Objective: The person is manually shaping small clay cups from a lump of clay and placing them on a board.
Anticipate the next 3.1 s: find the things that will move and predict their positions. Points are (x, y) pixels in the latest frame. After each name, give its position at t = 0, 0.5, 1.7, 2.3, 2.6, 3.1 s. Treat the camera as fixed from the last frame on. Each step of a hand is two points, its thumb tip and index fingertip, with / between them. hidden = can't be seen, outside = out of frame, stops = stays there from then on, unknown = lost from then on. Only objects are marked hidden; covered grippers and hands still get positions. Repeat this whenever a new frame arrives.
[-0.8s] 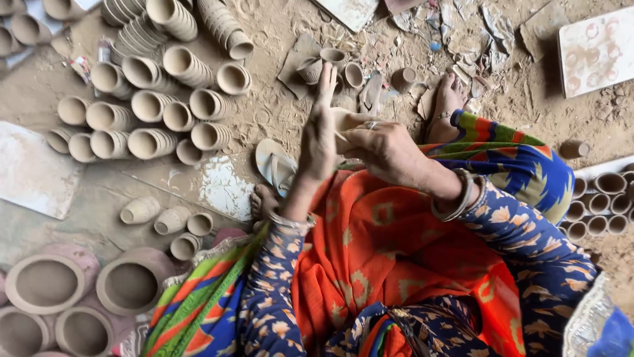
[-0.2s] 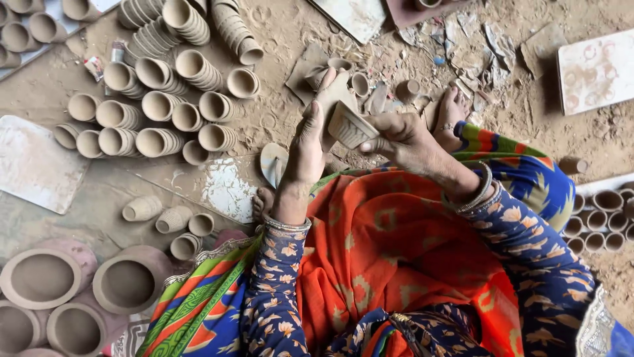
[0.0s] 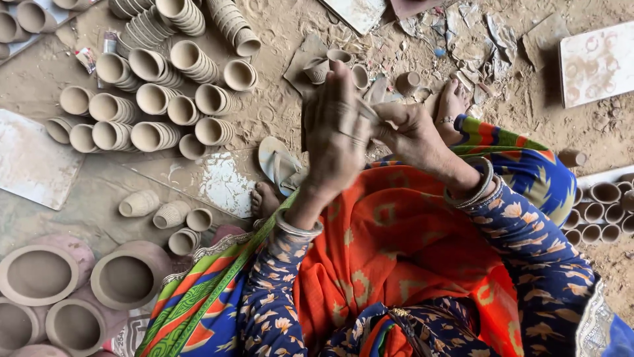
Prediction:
small ribbed clay cup: (368, 117) hidden (416, 107) (441, 112) (435, 111) (397, 115)
left hand: (366, 120)/(353, 75) (371, 120)/(352, 74) (387, 113)/(398, 65) (419, 118)/(438, 62) (410, 118)/(434, 63) (393, 109)/(384, 58)
right hand: (367, 133)/(361, 121) (367, 134)/(362, 120) (453, 93)/(430, 79) (456, 127)/(438, 96) (440, 139)/(436, 115) (392, 140)/(395, 128)

